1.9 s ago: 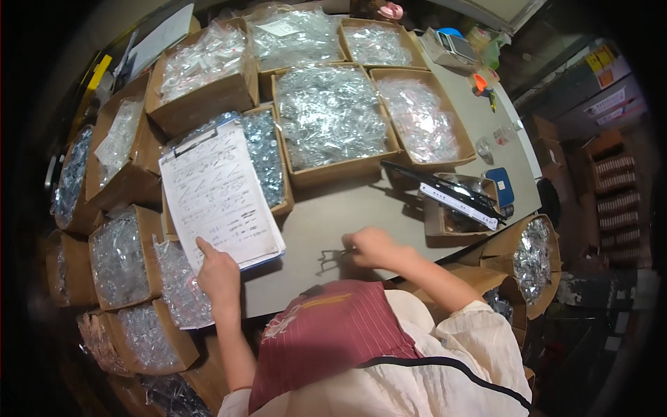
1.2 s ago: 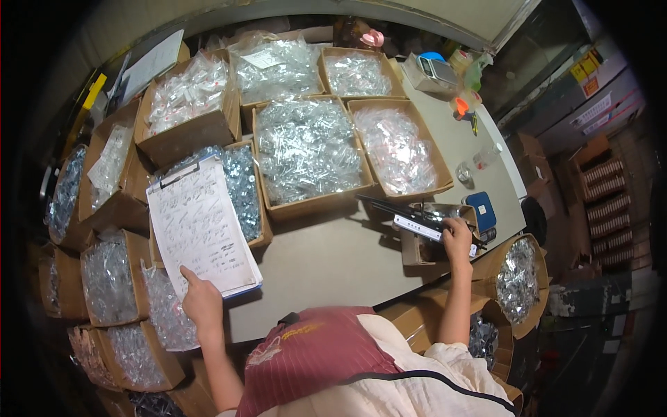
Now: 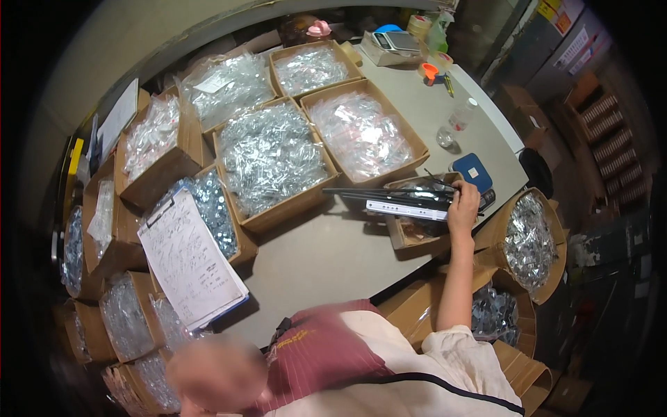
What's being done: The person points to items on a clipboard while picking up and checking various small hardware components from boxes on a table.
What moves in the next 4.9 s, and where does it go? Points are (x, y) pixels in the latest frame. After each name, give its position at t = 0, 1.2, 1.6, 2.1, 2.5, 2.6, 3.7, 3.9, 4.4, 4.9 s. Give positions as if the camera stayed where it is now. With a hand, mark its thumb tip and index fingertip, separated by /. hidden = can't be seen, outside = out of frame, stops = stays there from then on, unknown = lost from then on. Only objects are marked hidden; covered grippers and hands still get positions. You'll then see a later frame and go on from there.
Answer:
bundle of black and white drawer slides: (409, 204) (402, 204) (401, 202) (401, 202) (400, 202) (402, 201) (402, 203) (400, 204) (409, 206) (401, 222)
left hand: outside/(228, 375) outside outside outside outside (183, 403)/(195, 411) (243, 345)/(253, 337) (246, 341)/(258, 332) (273, 316)/(278, 304) (281, 305)/(281, 295)
right hand: (457, 193)/(456, 185) (449, 192)/(447, 185) (448, 191)/(446, 183) (447, 190)/(445, 183) (447, 186)/(444, 179) (447, 186)/(445, 177) (419, 189)/(406, 183) (409, 206)/(401, 188) (423, 222)/(424, 189) (421, 226)/(423, 214)

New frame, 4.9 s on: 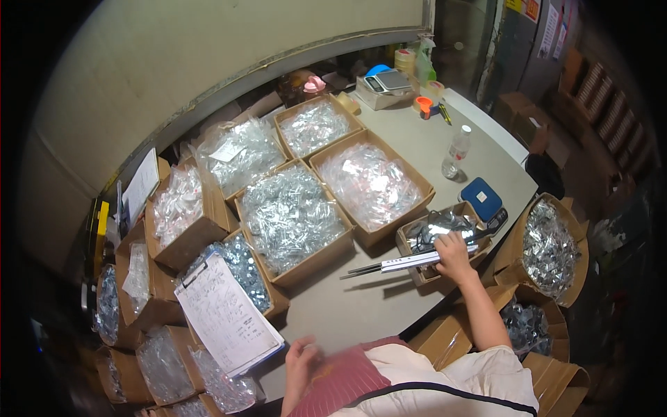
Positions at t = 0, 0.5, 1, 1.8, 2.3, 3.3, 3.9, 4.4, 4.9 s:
bundle of black and white drawer slides: (419, 260) (415, 256) (415, 254) (437, 240) stops
left hand: (315, 348)/(314, 339) (333, 345)/(330, 333) (330, 346)/(331, 334) (326, 342)/(325, 331) (323, 341)/(321, 330) (319, 343)/(319, 333) (329, 342)/(328, 335) (325, 341)/(322, 332) (287, 345)/(297, 340)
right hand: (440, 259)/(439, 248) (435, 257)/(427, 236) (434, 257)/(428, 243) (454, 247)/(445, 232) (441, 255)/(424, 230) (452, 262)/(446, 256) (435, 280)/(429, 281) (441, 261)/(434, 287) (438, 262)/(429, 280)

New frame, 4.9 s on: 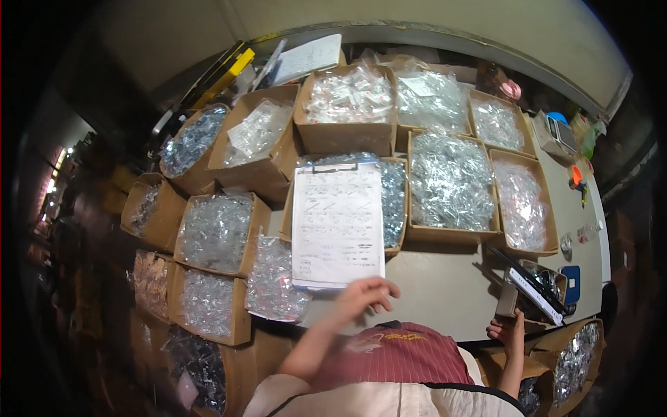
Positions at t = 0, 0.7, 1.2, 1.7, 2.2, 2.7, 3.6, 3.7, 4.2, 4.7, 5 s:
left hand: (387, 293)/(394, 294) (328, 204)/(325, 185) (353, 207)/(349, 183) (329, 215)/(312, 190) (344, 222)/(334, 195) (370, 220)/(357, 192) (352, 239)/(335, 208) (352, 238)/(335, 208) (328, 245)/(309, 221) (341, 247)/(326, 221) (348, 249)/(336, 222)

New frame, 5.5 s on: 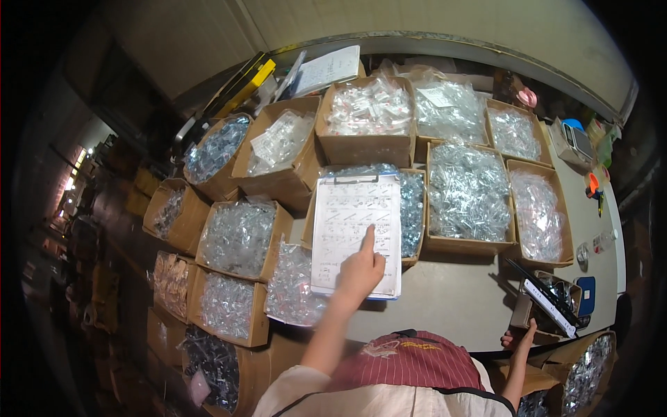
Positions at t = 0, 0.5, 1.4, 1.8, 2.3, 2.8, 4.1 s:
left hand: (378, 258)/(370, 229) (387, 266)/(384, 235) (366, 253)/(321, 245) (385, 253)/(327, 246) (386, 253)/(325, 245) (379, 265)/(338, 248) (389, 266)/(364, 247)

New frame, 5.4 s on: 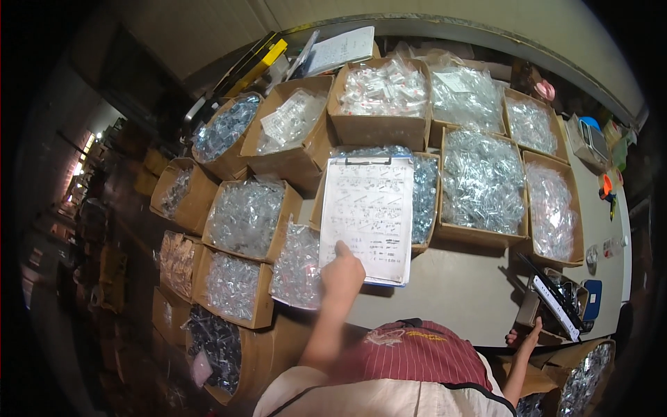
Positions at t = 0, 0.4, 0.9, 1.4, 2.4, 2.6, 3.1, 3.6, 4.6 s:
left hand: (351, 260)/(336, 244) (352, 258)/(337, 246) (354, 256)/(339, 242) (357, 225)/(337, 202) (360, 224)/(330, 191) (362, 223)/(332, 188) (337, 202)/(329, 171) (352, 198)/(355, 166) (348, 213)/(348, 184)

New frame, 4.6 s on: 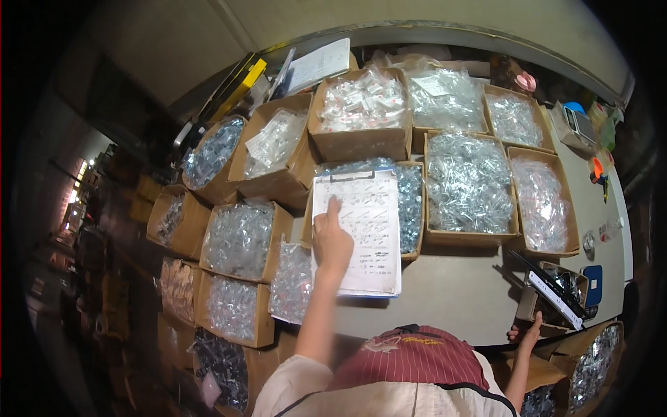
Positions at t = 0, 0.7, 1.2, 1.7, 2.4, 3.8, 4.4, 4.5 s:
left hand: (337, 229)/(334, 200) (371, 228)/(373, 195) (366, 245)/(367, 218) (326, 252)/(321, 227) (346, 248)/(348, 225) (405, 268)/(395, 240) (389, 260)/(384, 242) (382, 258)/(379, 249)

